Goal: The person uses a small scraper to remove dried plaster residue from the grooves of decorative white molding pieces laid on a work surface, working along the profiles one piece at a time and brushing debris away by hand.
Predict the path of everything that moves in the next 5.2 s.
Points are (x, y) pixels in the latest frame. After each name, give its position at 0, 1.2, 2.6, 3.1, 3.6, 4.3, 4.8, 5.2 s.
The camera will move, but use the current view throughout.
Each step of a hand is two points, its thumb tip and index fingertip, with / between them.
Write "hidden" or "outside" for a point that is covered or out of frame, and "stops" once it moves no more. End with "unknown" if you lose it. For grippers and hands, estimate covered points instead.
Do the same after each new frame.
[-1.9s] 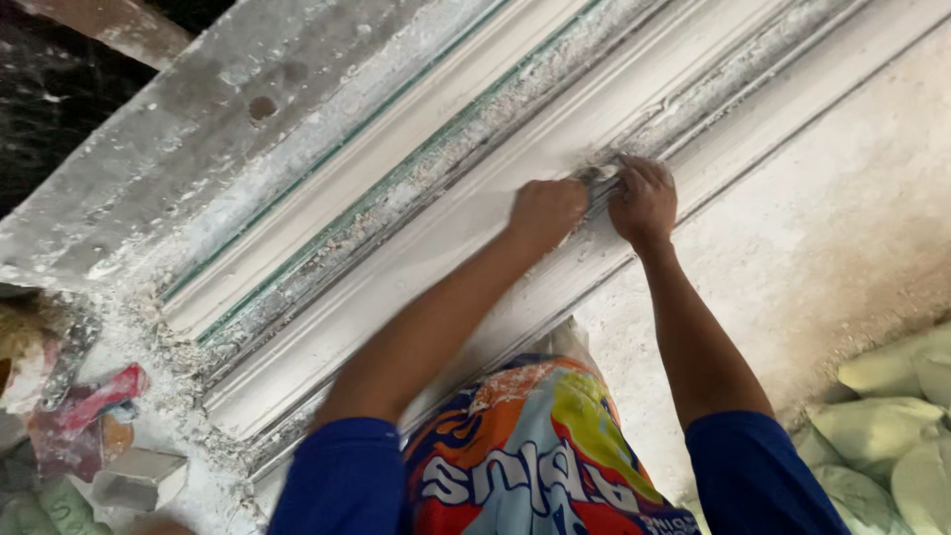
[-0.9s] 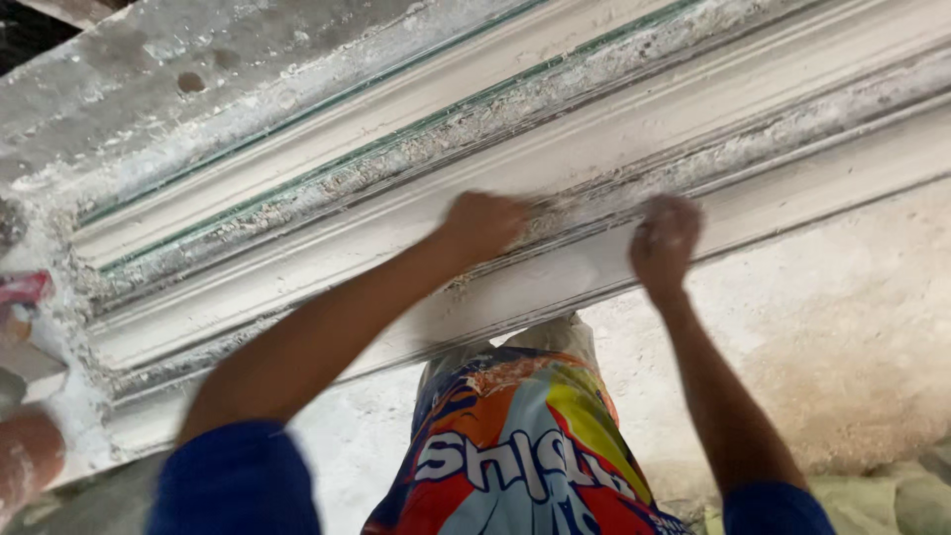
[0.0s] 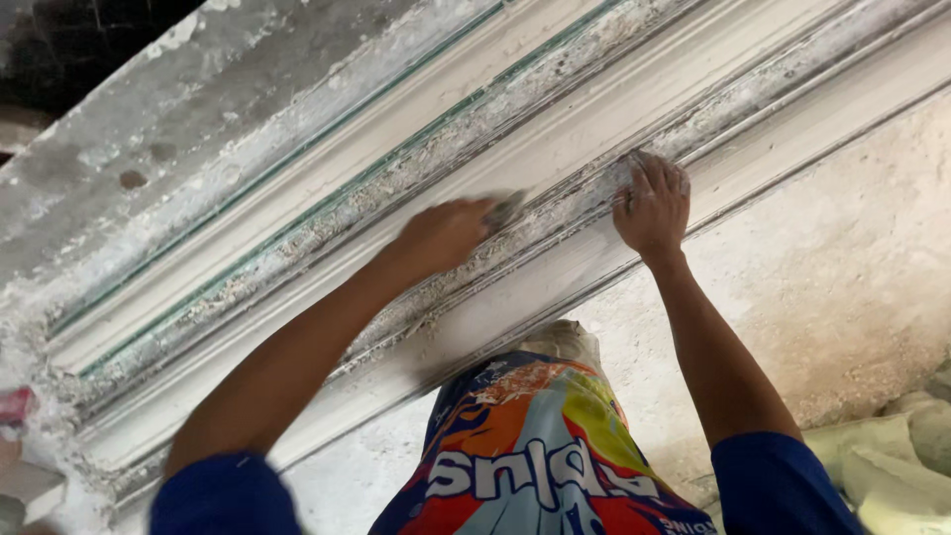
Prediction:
small metal scraper with purple handle: (498, 214) (567, 200) (632, 130) (819, 9) (729, 61) (659, 136) (765, 57) (787, 46)
left hand: (483, 230)/(492, 202) (546, 228)/(553, 204) (615, 147)/(623, 127) (809, 20)/(813, 19) (720, 79)/(717, 76) (626, 172)/(655, 139) (740, 83)/(745, 66) (771, 76)/(759, 68)
right hand: (625, 188)/(633, 162) (596, 221)/(612, 192) (803, 83)/(817, 52) (806, 86)/(819, 53) (893, 69)/(899, 37) outside outside outside

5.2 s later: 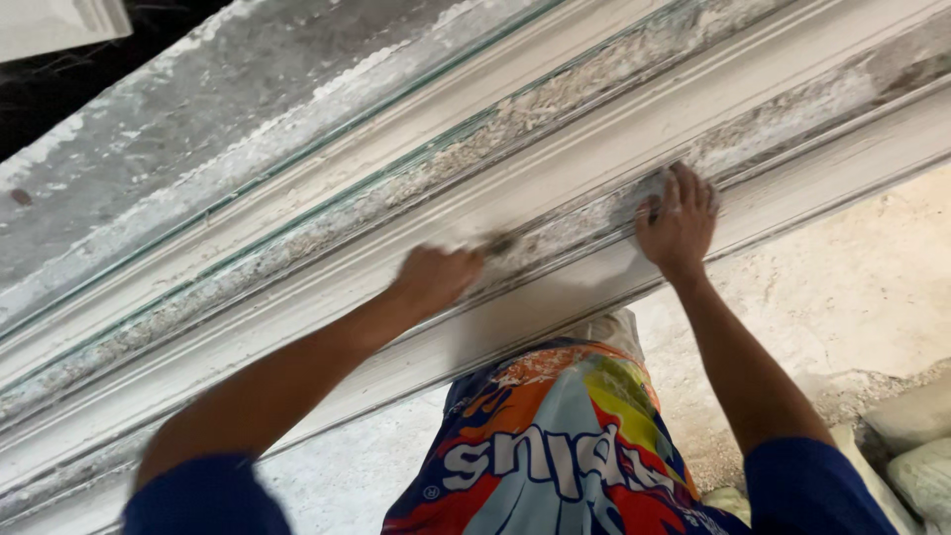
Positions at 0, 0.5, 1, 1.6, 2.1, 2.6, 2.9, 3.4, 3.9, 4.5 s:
small metal scraper with purple handle: (492, 247) (468, 258) (542, 221) (602, 203) (553, 227) (590, 204) (598, 202) (644, 177) (660, 171) (651, 161)
left hand: (471, 274)/(470, 261) (421, 283)/(452, 261) (515, 245)/(518, 232) (568, 234)/(573, 214) (514, 259)/(532, 233) (581, 225)/(588, 204) (596, 217)/(603, 194) (610, 208)/(612, 189) (616, 199)/(627, 177) (640, 184)/(629, 168)
right hand: (648, 202)/(669, 167) (715, 168)/(734, 123) (724, 162)/(729, 112) (728, 165)/(730, 115) stops

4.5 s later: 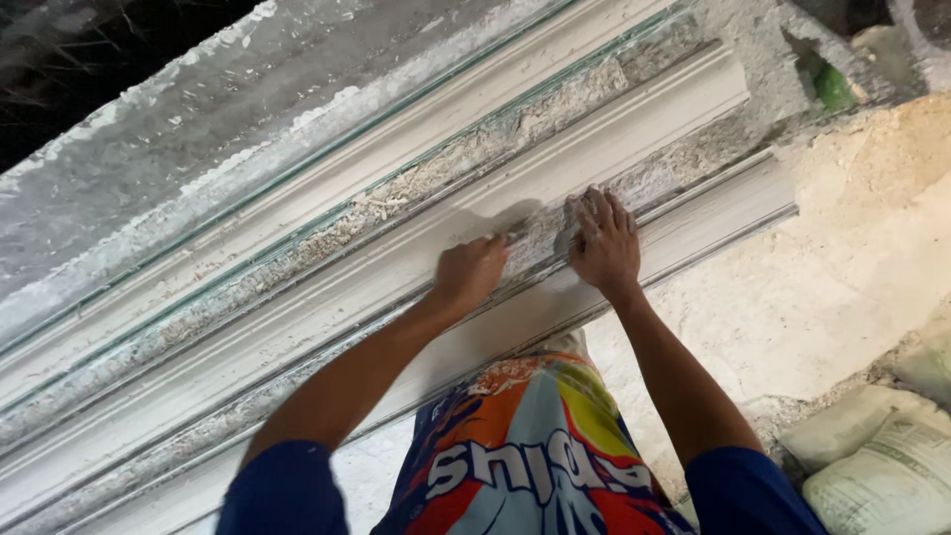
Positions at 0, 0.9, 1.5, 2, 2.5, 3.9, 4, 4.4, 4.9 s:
small metal scraper with purple handle: (510, 236) (378, 373) outside outside outside outside outside outside outside
left hand: (500, 258)/(494, 242) (406, 398)/(386, 389) outside outside outside outside outside outside outside
right hand: (582, 238)/(576, 199) (476, 270)/(489, 269) (263, 523)/(269, 514) outside outside unknown

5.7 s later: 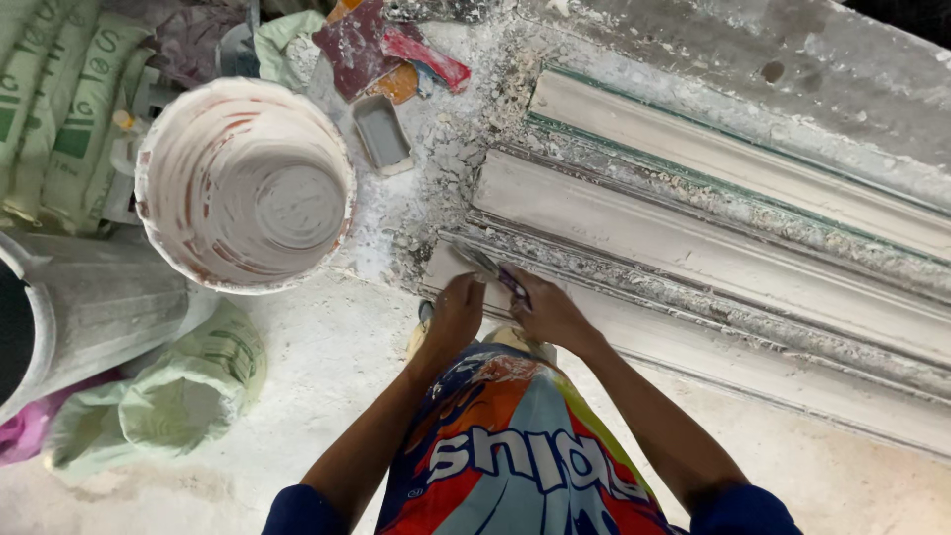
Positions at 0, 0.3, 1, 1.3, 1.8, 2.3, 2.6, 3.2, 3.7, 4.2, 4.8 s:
small metal scraper with purple handle: (493, 270) (531, 284) (528, 278) (542, 276) (566, 270) (554, 263) (547, 261) (485, 234) (427, 222) (504, 255) (592, 289)
left hand: (479, 278)/(473, 267) (512, 289)/(511, 273) (499, 277)/(495, 267) (474, 273)/(461, 247) (468, 286)/(444, 251) (466, 285)/(444, 249) (456, 284)/(442, 249) (465, 275)/(469, 260) (406, 219)/(433, 217) (481, 251)/(497, 248) (572, 293)/(592, 293)
right hand: (511, 305)/(505, 267) (544, 302)/(544, 279) (526, 289)/(525, 278) (546, 287)/(539, 275) (570, 274)/(563, 277) (559, 267)/(553, 277) (557, 264)/(555, 270) (532, 319)/(531, 295) (664, 351)/(741, 367) (659, 360)/(736, 376) (655, 361)/(736, 380)

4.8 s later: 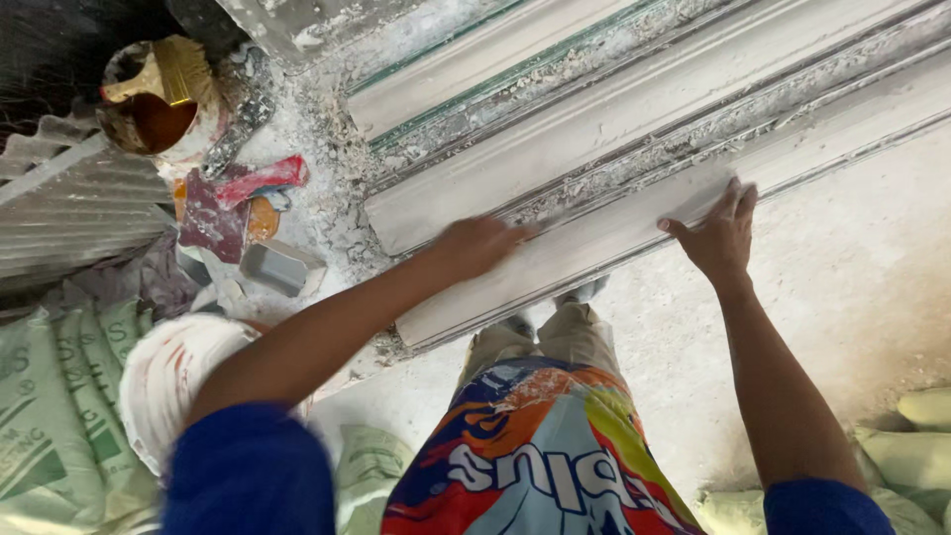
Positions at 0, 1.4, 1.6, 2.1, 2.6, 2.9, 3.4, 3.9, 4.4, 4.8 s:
small metal scraper with purple handle: (530, 229) (685, 136) (551, 193) (796, 90) (703, 161) (902, 71) (685, 170) outside (806, 96) (938, 37)
left hand: (517, 248)/(535, 232) (682, 144)/(657, 145) (551, 199)/(546, 188) (788, 100)/(759, 103) (682, 179)/(704, 162) (884, 94)/(870, 95) (660, 189)/(687, 172) (945, 63)/(926, 70) (804, 101)/(781, 98) (927, 53)/(902, 52)
right hand: (657, 225)/(747, 177) (736, 179)/(823, 132) (734, 179)/(823, 131) (739, 177)/(828, 128) (739, 183)/(826, 137) (754, 191)/(830, 147) (919, 119)/(909, 136) (948, 126)/(943, 125) outside outside

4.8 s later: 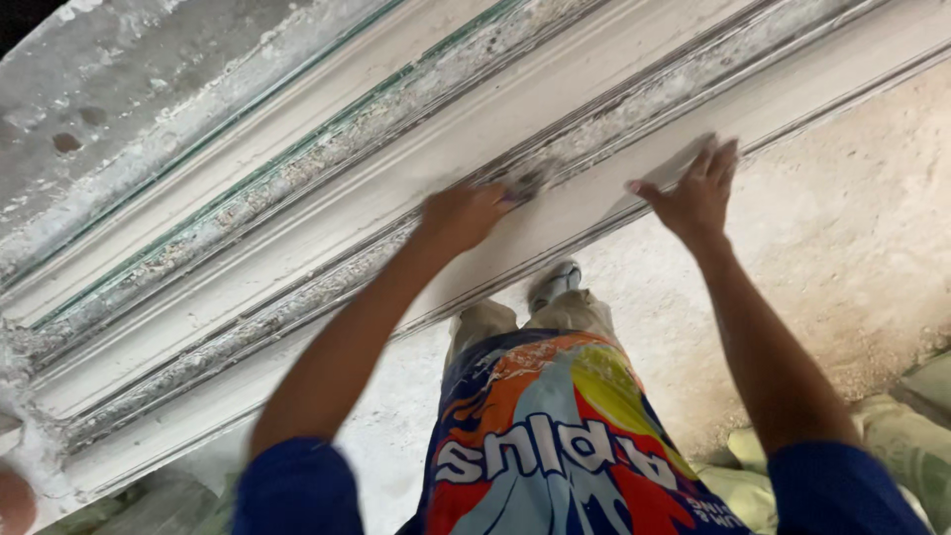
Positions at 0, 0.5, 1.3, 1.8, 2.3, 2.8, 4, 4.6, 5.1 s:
small metal scraper with purple handle: (519, 190) (597, 136) (624, 156) (512, 214) (720, 81) (583, 148) (848, 28) (853, 34) (697, 92)
left hand: (502, 209)/(498, 201) (579, 153)/(570, 146) (600, 171)/(591, 174) (480, 236)/(496, 214) (699, 107)/(686, 106) (579, 160)/(567, 154) (819, 47)/(809, 47) (830, 57)/(816, 52) (687, 104)/(664, 102)
right hand: (627, 187)/(720, 134) (623, 188)/(716, 134) (634, 187)/(728, 128) (632, 191)/(713, 145) (693, 186)/(704, 153) (768, 114)/(860, 50) (781, 114)/(889, 51) (764, 128)/(872, 68) (770, 121)/(868, 65)

